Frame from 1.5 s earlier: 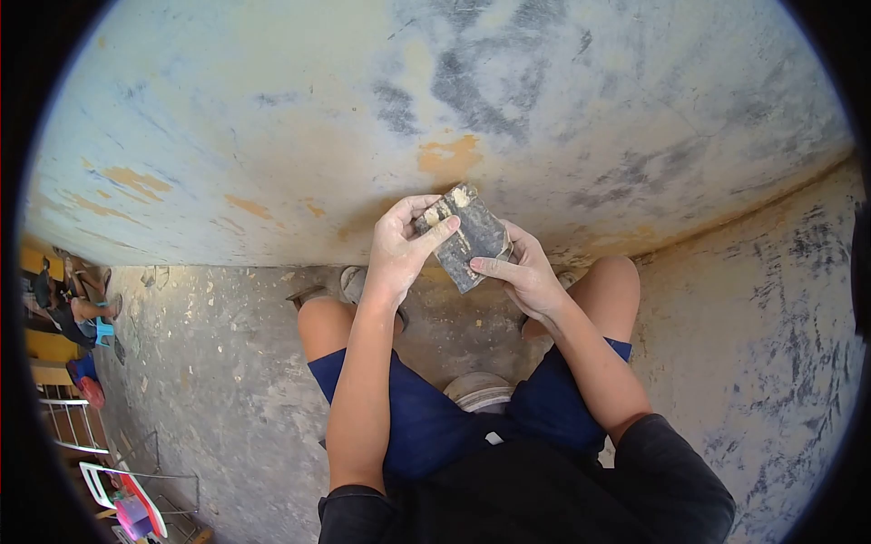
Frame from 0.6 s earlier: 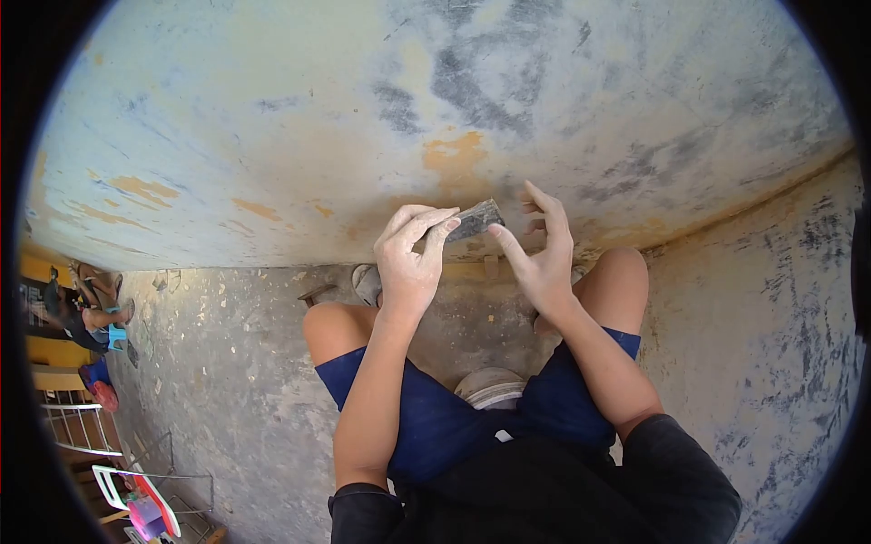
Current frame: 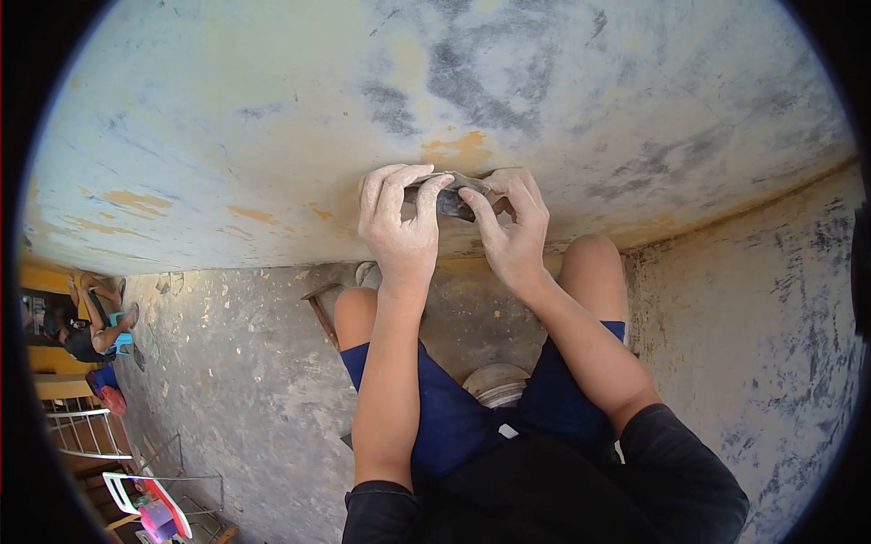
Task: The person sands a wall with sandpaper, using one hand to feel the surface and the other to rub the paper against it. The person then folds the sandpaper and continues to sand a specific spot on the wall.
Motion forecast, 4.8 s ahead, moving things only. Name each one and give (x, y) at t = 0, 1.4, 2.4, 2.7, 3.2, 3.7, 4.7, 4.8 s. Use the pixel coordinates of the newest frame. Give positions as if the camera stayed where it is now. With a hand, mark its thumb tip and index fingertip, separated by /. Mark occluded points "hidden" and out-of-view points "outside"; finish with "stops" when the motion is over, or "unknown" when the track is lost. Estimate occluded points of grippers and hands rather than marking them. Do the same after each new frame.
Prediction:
folded dark gray sandpaper: (452, 194) (445, 175) (430, 176) (432, 177) (428, 178) (448, 178) (426, 176) (435, 177)
left hand: (440, 176)/(428, 172) (427, 154)/(417, 156) (416, 154)/(402, 162) (418, 157)/(405, 165) (413, 155)/(399, 164) (436, 154)/(422, 160) (416, 156)/(402, 163) (425, 156)/(411, 162)
right hand: (467, 192)/(480, 183) (458, 168)/(470, 177) (454, 167)/(470, 178) (456, 167)/(472, 181) (449, 169)/(465, 182) (468, 165)/(483, 178) (445, 166)/(465, 179) (454, 165)/(473, 179)

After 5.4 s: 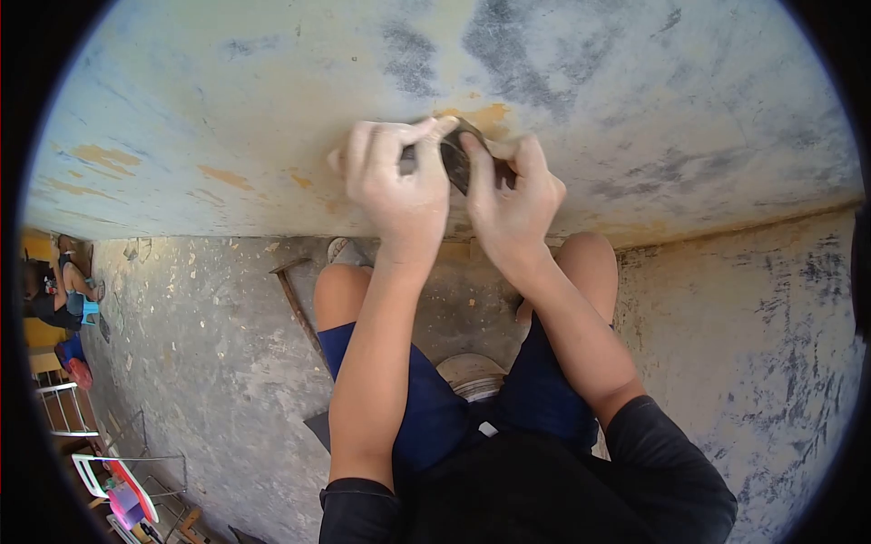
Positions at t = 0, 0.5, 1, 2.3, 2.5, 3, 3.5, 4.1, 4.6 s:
folded dark gray sandpaper: (453, 152) (440, 146) (446, 148) (458, 153) (478, 165) (474, 161) (479, 153) (480, 132) (484, 134)
left hand: (447, 124)/(435, 128) (428, 121)/(411, 129) (435, 120)/(420, 128) (447, 124)/(434, 130) (461, 132)/(454, 138) (460, 134)/(452, 135) (455, 126)/(453, 135) (466, 105)/(457, 111) (475, 103)/(456, 112)
right hand: (470, 140)/(489, 157) (461, 134)/(478, 149) (467, 134)/(486, 152) (476, 138)/(497, 159) (492, 148)/(509, 167) (491, 143)/(507, 161) (497, 136)/(512, 155) (504, 117)/(521, 135) (507, 124)/(523, 139)

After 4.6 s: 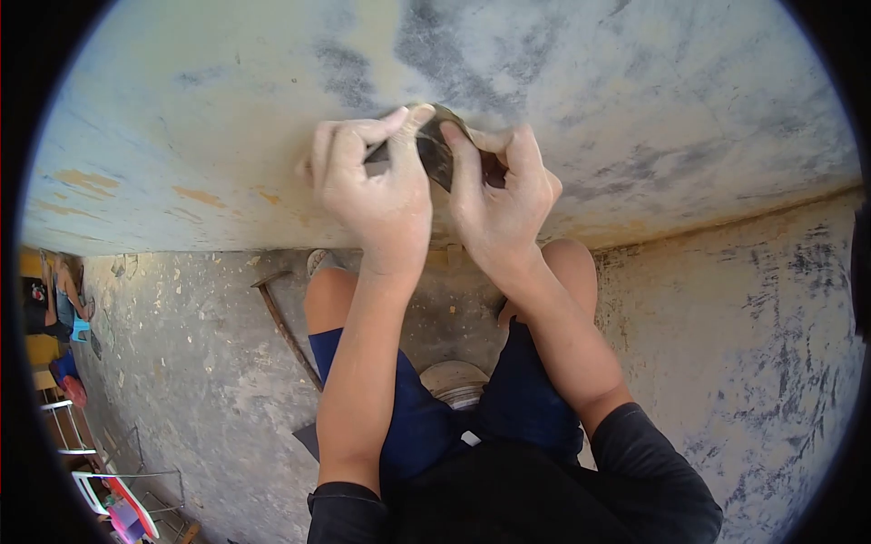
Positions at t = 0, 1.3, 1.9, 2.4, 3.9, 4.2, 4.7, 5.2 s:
folded dark gray sandpaper: (433, 144) (400, 147) (379, 147) (378, 143) (410, 164) (367, 158) (373, 156) (404, 162)
left hand: (423, 113)/(404, 123) (392, 119)/(377, 132) (381, 113)/(369, 132) (372, 113)/(359, 130) (409, 141)/(390, 156) (364, 130)/(347, 152) (368, 132)/(351, 154) (401, 151)/(386, 172)
right hand: (457, 132)/(473, 146) (415, 116)/(514, 14) (390, 105)/outside (397, 103)/outside (426, 132)/(511, 57) (378, 131)/(422, 36) (387, 121)/(428, 21) (410, 128)/(468, 31)

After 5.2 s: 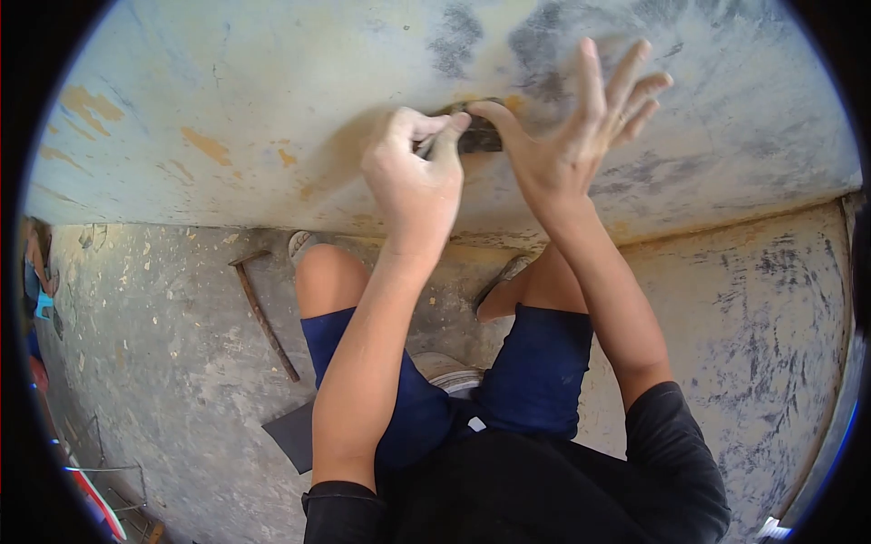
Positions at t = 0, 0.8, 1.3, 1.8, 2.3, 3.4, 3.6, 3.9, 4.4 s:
folded dark gray sandpaper: (472, 131) (427, 120) (444, 125) (464, 130) (472, 131) (449, 118) (443, 114) (435, 114) (440, 129)
left hand: (460, 123)/(445, 139) (415, 104)/(402, 121) (440, 112)/(421, 131) (451, 117)/(435, 133) (462, 116)/(444, 131) (434, 92)/(419, 107) (428, 91)/(415, 111) (419, 92)/(406, 111) (426, 104)/(409, 124)
right hand: (476, 104)/(580, 41) (451, 88)/(525, 4) (453, 95)/(561, 27) (464, 103)/(571, 37) (482, 102)/(596, 46) unknown

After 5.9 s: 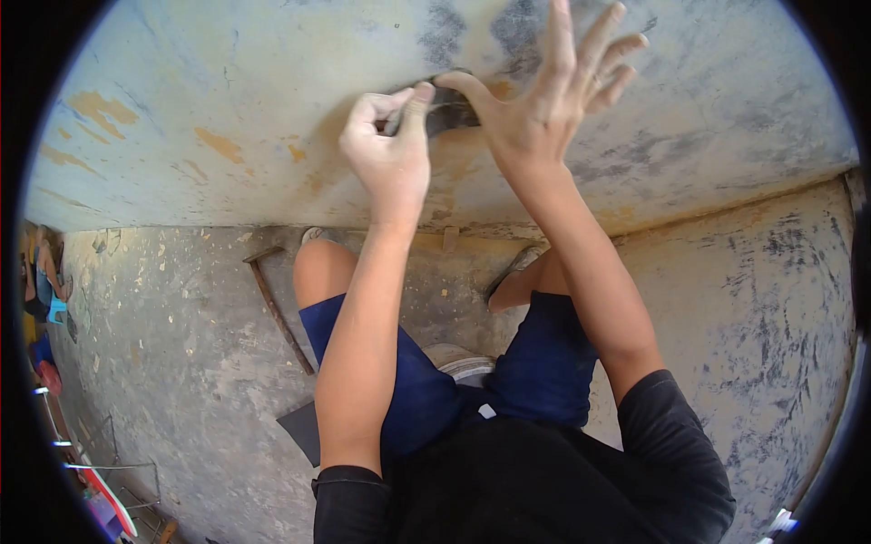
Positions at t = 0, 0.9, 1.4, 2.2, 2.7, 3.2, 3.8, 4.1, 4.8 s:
folded dark gray sandpaper: (444, 109) (475, 181) (493, 176) (448, 196) (438, 234) (463, 216) (451, 223) (436, 224) (433, 226)
left hand: (426, 86)/(417, 99) (487, 201)/(471, 214) (516, 234)/(505, 212) (430, 170)/(425, 169) (402, 155)/(388, 148) (403, 162)/(392, 154) (444, 176)/(441, 169) (432, 179)/(430, 178) (425, 176)/(424, 175)
right hand: (470, 68)/outside (529, 179)/(482, 176) (502, 195)/(493, 173) (463, 202)/(454, 183) (444, 242)/(434, 219) (467, 201)/(468, 192) (451, 213)/(449, 202) (445, 217)/(457, 204) (440, 224)/(446, 191)

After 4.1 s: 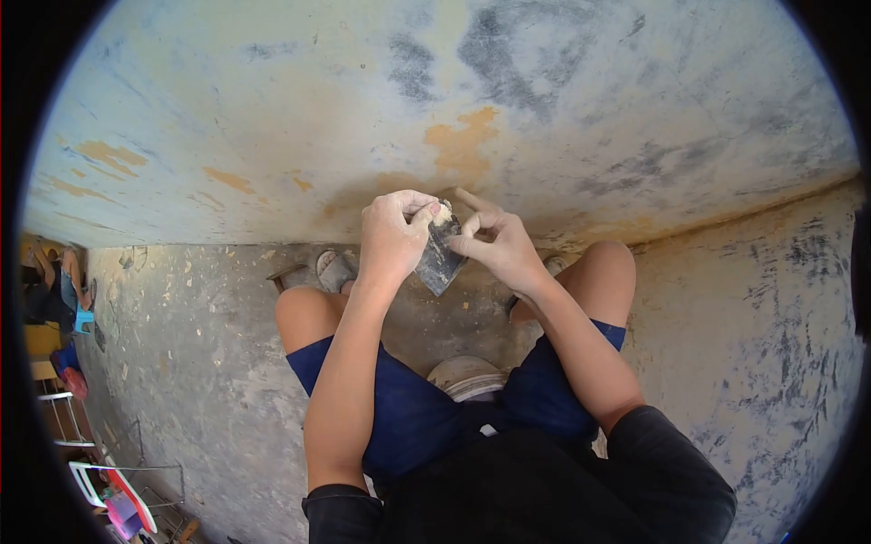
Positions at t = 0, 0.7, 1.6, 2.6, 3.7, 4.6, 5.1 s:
folded dark gray sandpaper: (440, 250) (437, 252) (515, 176) (431, 206) (478, 166) (475, 158) (448, 159)
left hand: (432, 206)/(432, 204) (426, 202)/(426, 201) (380, 159)/(372, 173) (419, 174)/(418, 173) (440, 148)/(425, 136) (455, 142)/(433, 146) (420, 136)/(405, 160)
right hand: (448, 243)/(461, 229) (441, 253)/(451, 215) (506, 201)/(522, 169) (453, 236)/(431, 205) (507, 174)/(521, 172) (496, 160)/(512, 158) (477, 154)/(489, 158)

